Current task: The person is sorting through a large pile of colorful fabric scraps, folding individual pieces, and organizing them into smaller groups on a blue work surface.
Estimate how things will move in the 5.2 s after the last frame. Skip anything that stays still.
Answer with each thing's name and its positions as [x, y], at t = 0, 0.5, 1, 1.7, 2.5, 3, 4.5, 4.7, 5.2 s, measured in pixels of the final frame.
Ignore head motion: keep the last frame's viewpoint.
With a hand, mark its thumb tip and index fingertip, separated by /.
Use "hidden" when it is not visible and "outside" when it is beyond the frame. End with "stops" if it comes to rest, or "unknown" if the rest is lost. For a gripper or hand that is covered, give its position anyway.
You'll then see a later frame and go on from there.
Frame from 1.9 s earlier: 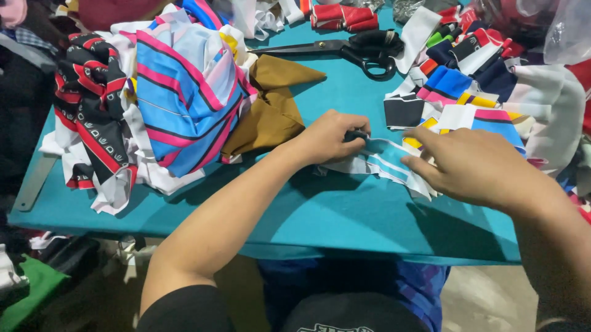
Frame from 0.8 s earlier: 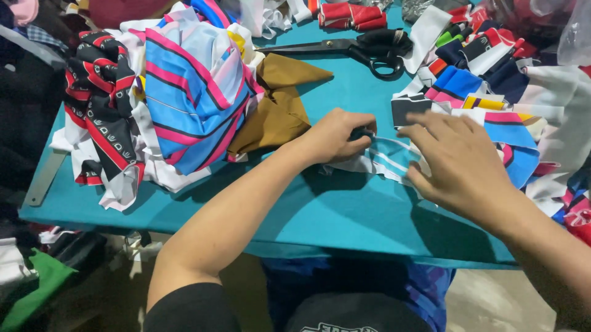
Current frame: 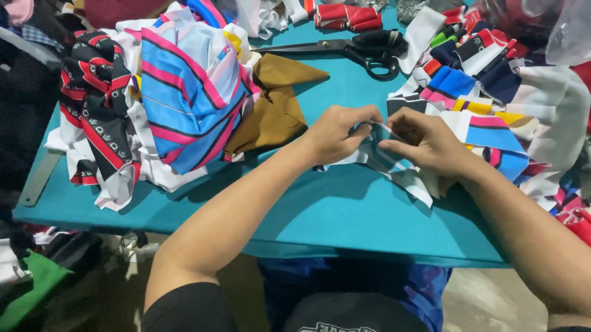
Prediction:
teal and white striped fabric strip: [388, 157] [383, 147] [368, 120] [369, 145] [387, 124] [390, 125] [349, 111] [351, 104] [338, 105]
left hand: [366, 124]/[381, 123] [357, 110]/[361, 111] [337, 88]/[346, 83] [355, 117]/[364, 99] [374, 115]/[375, 111] [368, 132]/[387, 102] [282, 29]/[277, 41] [294, 70]/[281, 69] [254, 101]/[248, 105]
right hand: [382, 144]/[383, 133] [390, 140]/[380, 131] [396, 130]/[391, 127] [384, 149]/[377, 131] [419, 126]/[392, 129] [406, 131]/[386, 119] [448, 86]/[443, 82] [434, 128]/[425, 132] [437, 126]/[423, 116]

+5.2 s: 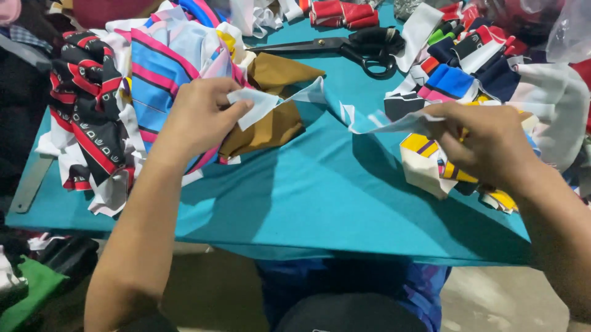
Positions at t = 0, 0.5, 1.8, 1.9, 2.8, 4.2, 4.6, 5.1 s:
teal and white striped fabric strip: [334, 106] [340, 90] [366, 141] [367, 142] [368, 143] [382, 122] [379, 112] [362, 132]
left hand: [248, 102]/[243, 107] [166, 72]/[168, 66] [379, 123]/[369, 129] [380, 122]/[371, 128] [379, 118]/[360, 141] [396, 71]/[378, 88] [357, 41]/[347, 62] [284, 119]/[284, 126]
right hand: [434, 126]/[421, 116] [504, 97]/[509, 92] [389, 115]/[393, 111] [385, 118]/[388, 115] [389, 127]/[381, 119] [394, 150]/[386, 132] [396, 161]/[385, 145] [424, 144]/[414, 143]

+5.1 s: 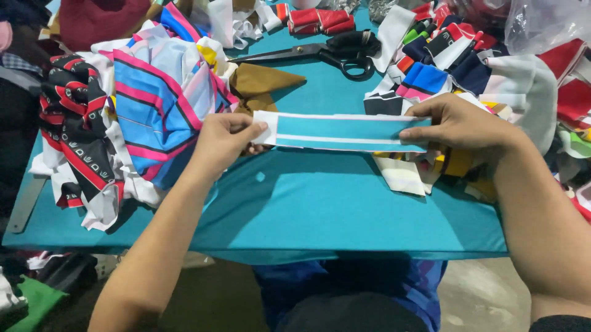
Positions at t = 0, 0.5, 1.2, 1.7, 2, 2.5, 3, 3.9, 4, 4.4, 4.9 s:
teal and white striped fabric strip: [342, 132] [349, 135] [353, 132] [367, 126] [377, 120] [382, 117] [373, 125] [312, 151] [312, 153] [311, 154] [335, 143]
left hand: [265, 125]/[266, 131] [286, 132]/[284, 138] [293, 143]/[277, 159] [352, 148]/[345, 116] [355, 144]/[356, 116] [342, 152]/[356, 132] [329, 133]/[334, 123] [295, 142]/[302, 136] [293, 142]/[309, 132] [299, 142]/[305, 137] [308, 147]/[308, 140]
right hand: [402, 139]/[394, 139] [406, 137]/[409, 142] [415, 104]/[412, 113] [412, 103]/[414, 104] [419, 92]/[418, 98] [429, 83]/[431, 86] [422, 83]/[425, 85] [316, 141]/[316, 139] [314, 144]/[314, 143] [312, 149]/[309, 147] [364, 151]/[351, 115]

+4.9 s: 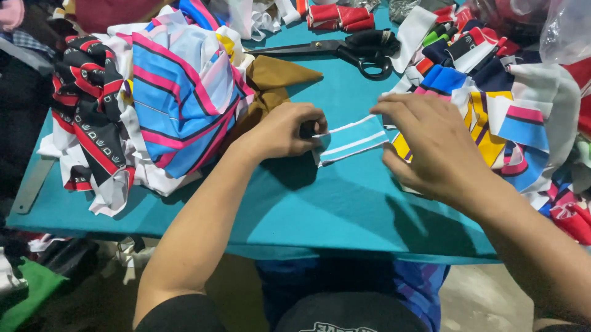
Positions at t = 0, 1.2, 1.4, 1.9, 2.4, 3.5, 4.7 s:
left hand: [322, 143]/[323, 135] [318, 143]/[321, 134] [319, 139]/[323, 134] [319, 140]/[323, 134] [322, 140]/[324, 135] [339, 157]/[339, 132] [337, 148]/[333, 149]
right hand: [383, 149]/[373, 112] [409, 124]/[400, 100] [416, 131]/[397, 130] [379, 122]/[384, 122] [373, 130]/[381, 123] [378, 123]/[378, 117] [387, 119]/[384, 115]

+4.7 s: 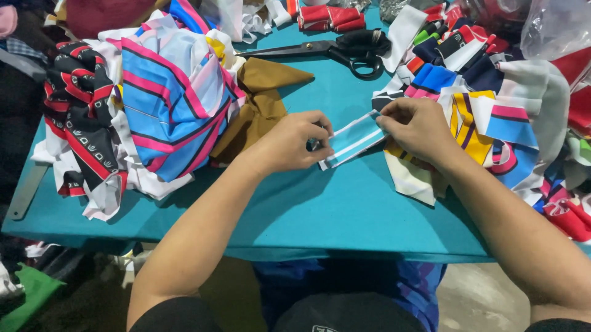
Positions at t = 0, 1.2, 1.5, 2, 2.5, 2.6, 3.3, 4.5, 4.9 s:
teal and white striped fabric strip: [353, 139] [363, 133] [365, 140] [371, 137] [355, 151] [349, 153] [355, 154] [352, 149] [358, 131]
left hand: [330, 149]/[326, 151] [349, 130]/[353, 139] [344, 147]/[339, 161] [353, 151]/[362, 141] [345, 133]/[350, 117] [339, 127]/[344, 114] [347, 140]/[350, 129] [349, 135]/[349, 135] [352, 132]/[353, 131]
right hand: [380, 119]/[377, 115] [393, 105]/[388, 101] [388, 111]/[386, 107] [386, 110]/[383, 104] [365, 129]/[365, 123] [355, 138]/[355, 132] [365, 128]/[374, 120] [360, 132]/[358, 124] [361, 130]/[358, 122]

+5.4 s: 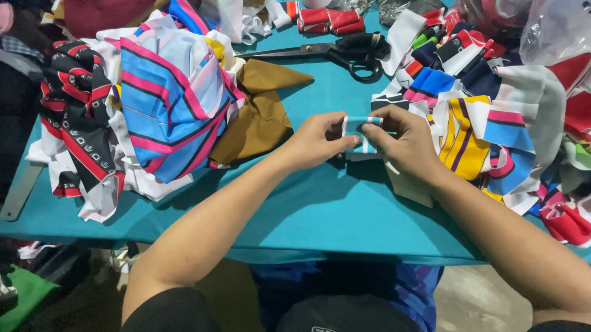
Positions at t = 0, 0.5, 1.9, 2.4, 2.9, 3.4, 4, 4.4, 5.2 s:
teal and white striped fabric strip: [362, 135] [352, 132] [351, 135] [353, 138] [354, 148] [354, 143] [355, 146] [362, 138] [359, 134]
left hand: [358, 138]/[350, 141] [354, 134]/[353, 131] [347, 131]/[345, 143] [348, 132]/[342, 143] [351, 148]/[363, 139] [353, 146]/[360, 138] [365, 146]/[368, 122] [356, 132]/[355, 131] [354, 125]/[349, 136]
right hand: [366, 122]/[364, 118] [362, 125]/[374, 108] [357, 140]/[353, 136] [363, 129]/[361, 117] [368, 144]/[359, 134] [366, 142]/[361, 134] [367, 140]/[361, 131] [363, 133]/[362, 126] [367, 128]/[357, 123]

